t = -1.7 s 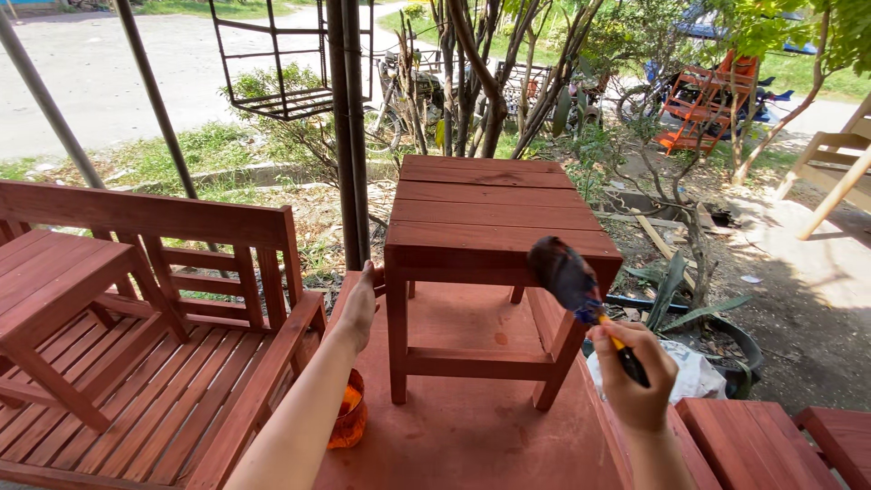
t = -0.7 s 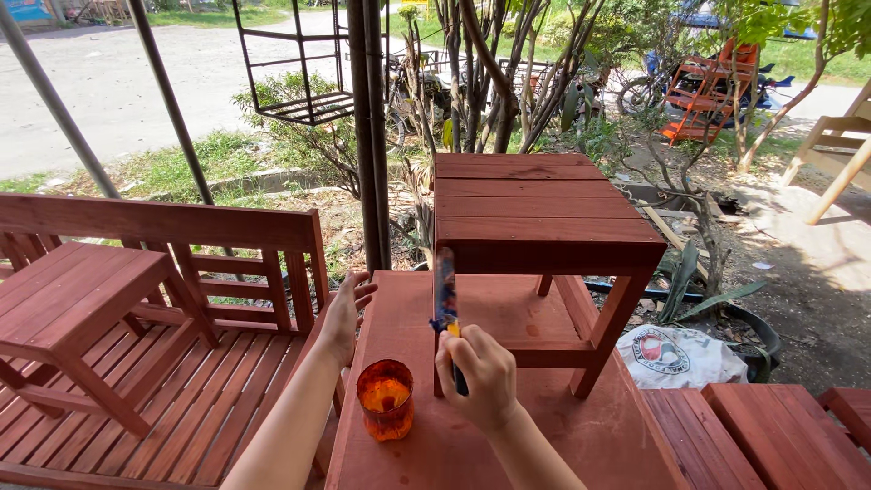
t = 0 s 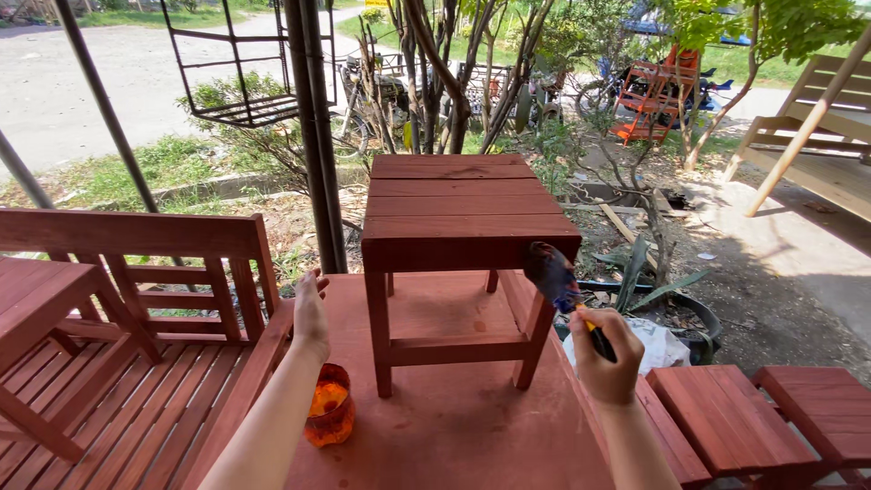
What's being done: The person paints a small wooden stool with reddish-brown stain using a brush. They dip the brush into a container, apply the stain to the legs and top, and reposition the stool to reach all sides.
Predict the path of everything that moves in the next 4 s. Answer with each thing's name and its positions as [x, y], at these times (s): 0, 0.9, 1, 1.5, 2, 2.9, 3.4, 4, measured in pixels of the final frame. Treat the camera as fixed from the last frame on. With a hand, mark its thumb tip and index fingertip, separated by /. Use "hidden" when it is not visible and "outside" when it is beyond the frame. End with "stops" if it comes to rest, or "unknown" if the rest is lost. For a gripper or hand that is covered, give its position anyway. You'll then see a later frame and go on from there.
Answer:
paintbrush with yellow and black handle: [569, 299] [399, 315] [363, 323] [451, 299] [635, 321] [589, 228] [574, 326] [573, 187]
small reddish-brown wooden stool: [463, 259] [463, 259] [463, 259] [463, 259] [463, 259] [451, 233] [452, 223] [450, 210]
left hand: [308, 274]/[322, 269] [246, 290]/[261, 282] [236, 292]/[252, 282] [289, 292]/[295, 288] [365, 301]/[369, 292] [370, 245]/[374, 260] [374, 209]/[381, 229] [371, 205]/[376, 215]
right hand: [575, 314]/[583, 314] [390, 335]/[397, 344] [358, 348]/[362, 349] [454, 314]/[459, 316] [641, 332]/[646, 333] [603, 239]/[609, 241] [582, 335]/[584, 340] [584, 194]/[589, 197]

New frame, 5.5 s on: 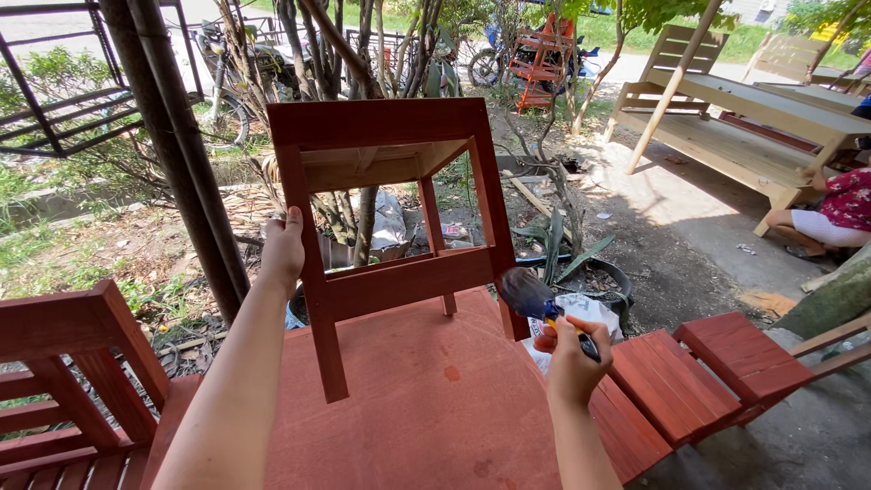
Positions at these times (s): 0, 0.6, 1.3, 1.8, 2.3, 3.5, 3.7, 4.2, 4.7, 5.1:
paintbrush with yellow and black handle: [550, 310] [481, 361] [380, 430] [363, 313] [390, 434] [536, 288] [576, 278] [437, 310] [323, 391] [496, 323]
small reddish-brown wooden stool: [397, 231] [397, 233] [396, 231] [398, 236] [397, 230] [397, 232] [396, 234] [400, 238] [404, 242] [412, 267]
left hand: [292, 208]/[292, 225] [305, 206]/[311, 226] [318, 203]/[319, 223] [322, 208]/[322, 228] [319, 204]/[319, 223] [293, 212]/[301, 228] [292, 213]/[298, 229] [300, 219]/[304, 240] [315, 230]/[316, 242] [321, 265]/[316, 273]
right hand: [565, 320]/[567, 321] [491, 375]/[499, 378] [386, 447]/[397, 451] [368, 329]/[377, 339] [400, 452]/[408, 455] [555, 293]/[556, 289] [583, 288]/[588, 286] [428, 341]/[430, 326] [336, 417]/[335, 408] [519, 325]/[521, 323]

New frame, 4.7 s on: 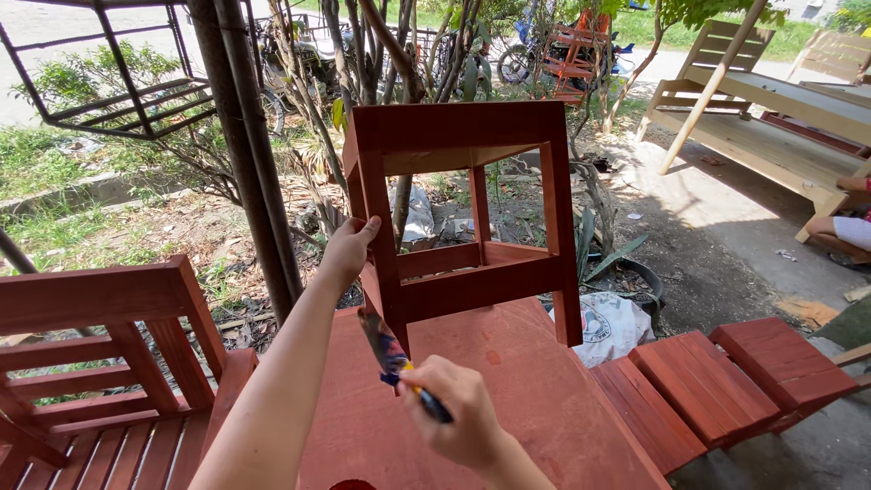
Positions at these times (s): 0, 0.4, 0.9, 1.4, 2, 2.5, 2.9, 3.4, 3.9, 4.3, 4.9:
paintbrush with yellow and black handle: [399, 365] [558, 312] [539, 345] [474, 378] [454, 370] [474, 344] [475, 347] [465, 390] [459, 379] [548, 360] [508, 391]
small reddish-brown wooden stool: [463, 231] [473, 256] [494, 274] [496, 306] stops
left hand: [376, 216]/[373, 229] [383, 250]/[374, 257] [378, 344]/[368, 337] [381, 380]/[373, 356] [302, 398]/[294, 378] [300, 383]/[291, 365] [278, 392]/[270, 375] [285, 388]/[280, 372] [309, 376]/[304, 359] [319, 372]/[313, 356] [327, 367]/[322, 350]
right hand: [411, 390]/[410, 382] [583, 314]/[582, 313] [566, 334]/[555, 334] [501, 356]/[486, 369] [474, 352]/[475, 360] [502, 343]/[499, 349] [504, 347]/[499, 352] [489, 373]/[486, 379] [466, 357]/[478, 362] [545, 343]/[556, 339] [507, 396]/[509, 377]

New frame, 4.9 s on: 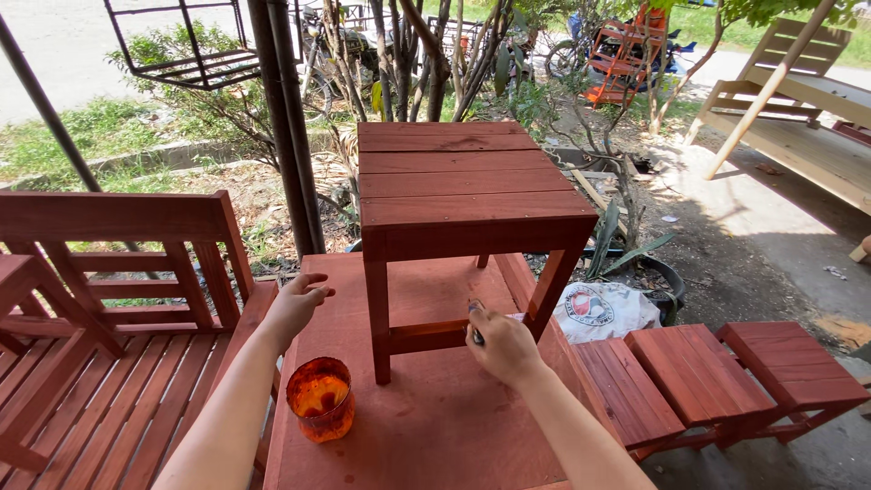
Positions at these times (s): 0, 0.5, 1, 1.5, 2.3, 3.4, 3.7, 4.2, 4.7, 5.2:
paintbrush with yellow and black handle: [476, 324] [481, 305] [526, 286] [502, 317] [509, 315] [526, 298] [531, 287] [531, 312] [520, 345] [576, 303]
left hand: [325, 286]/[325, 276] [325, 283]/[326, 272] [324, 282]/[326, 271] [315, 289]/[318, 280] [322, 285]/[326, 275] [334, 278]/[340, 270] [330, 275]/[335, 267] [333, 281]/[339, 273] [336, 286]/[341, 277] [347, 278]/[352, 269]
right hand: [474, 328]/[479, 313] [469, 338]/[466, 326] [495, 314]/[496, 305] [482, 339]/[488, 321] [490, 337]/[490, 316] [515, 321]/[514, 304] [507, 314]/[505, 308] [505, 347]/[507, 335] [506, 379]/[502, 366] [574, 331]/[576, 324]

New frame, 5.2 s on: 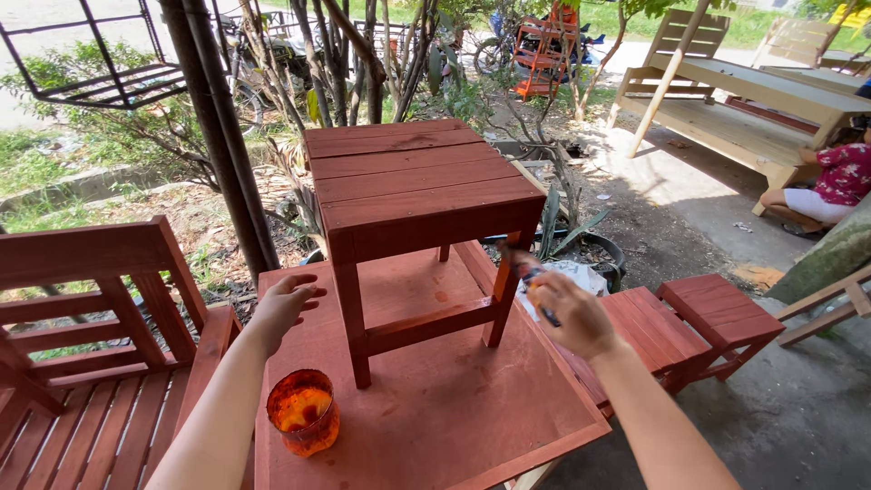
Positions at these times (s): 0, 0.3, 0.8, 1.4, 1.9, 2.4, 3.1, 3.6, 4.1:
paintbrush with yellow and black handle: [532, 278] [555, 285] [512, 343] [521, 297] [567, 205] [442, 281] [366, 383] [364, 350] [359, 272]
left hand: [310, 286]/[313, 277] [310, 279]/[314, 271] [294, 299]/[298, 292] [283, 283]/[288, 277] [279, 267]/[287, 258] [263, 289]/[268, 281] [216, 346]/[223, 337] [226, 328]/[233, 321] [238, 302]/[246, 291]
right hand: [534, 304]/[535, 297] [570, 274]/[575, 277] [519, 330]/[527, 336] [528, 284]/[536, 293] [583, 195]/[595, 210] [456, 280]/[462, 280] [368, 393]/[373, 384] [367, 361]/[371, 353] [355, 296]/[365, 284]

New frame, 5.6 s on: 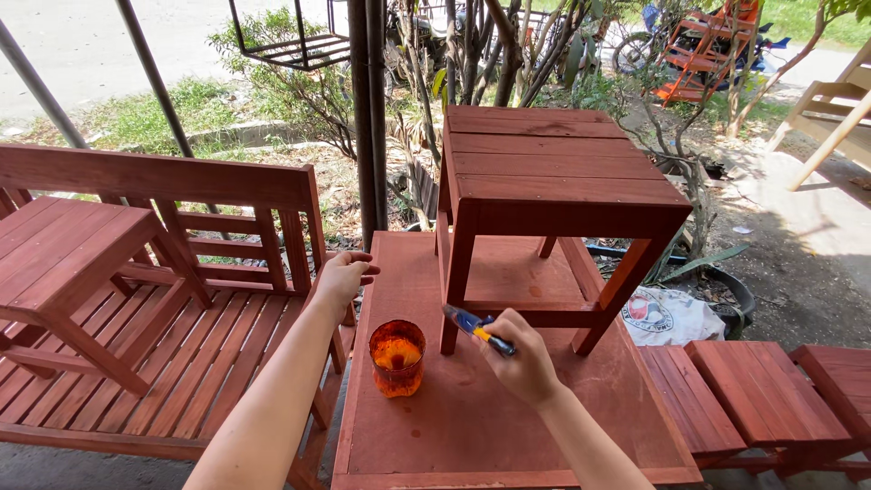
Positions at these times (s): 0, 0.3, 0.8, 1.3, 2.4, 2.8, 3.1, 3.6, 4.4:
paintbrush with yellow and black handle: [476, 327] [507, 240] [641, 236] [774, 253] [577, 165] [716, 164] [759, 131] [485, 135] [722, 141]
left hand: [363, 267]/[370, 259] [361, 255]/[368, 250] [375, 241]/[382, 235] [385, 233]/[391, 227] [374, 189]/[377, 179] [371, 181]/[375, 171] [374, 170]/[377, 162] [362, 169]/[366, 162] [389, 160]/[395, 152]
right hand: [478, 339]/[488, 332] [511, 261]/[523, 258] [667, 247]/[680, 247] [798, 250]/[812, 258] [592, 136]/[609, 141] [727, 135]/[743, 138] [777, 98]/[793, 107] [491, 101]/[501, 106] [733, 112]/[752, 112]

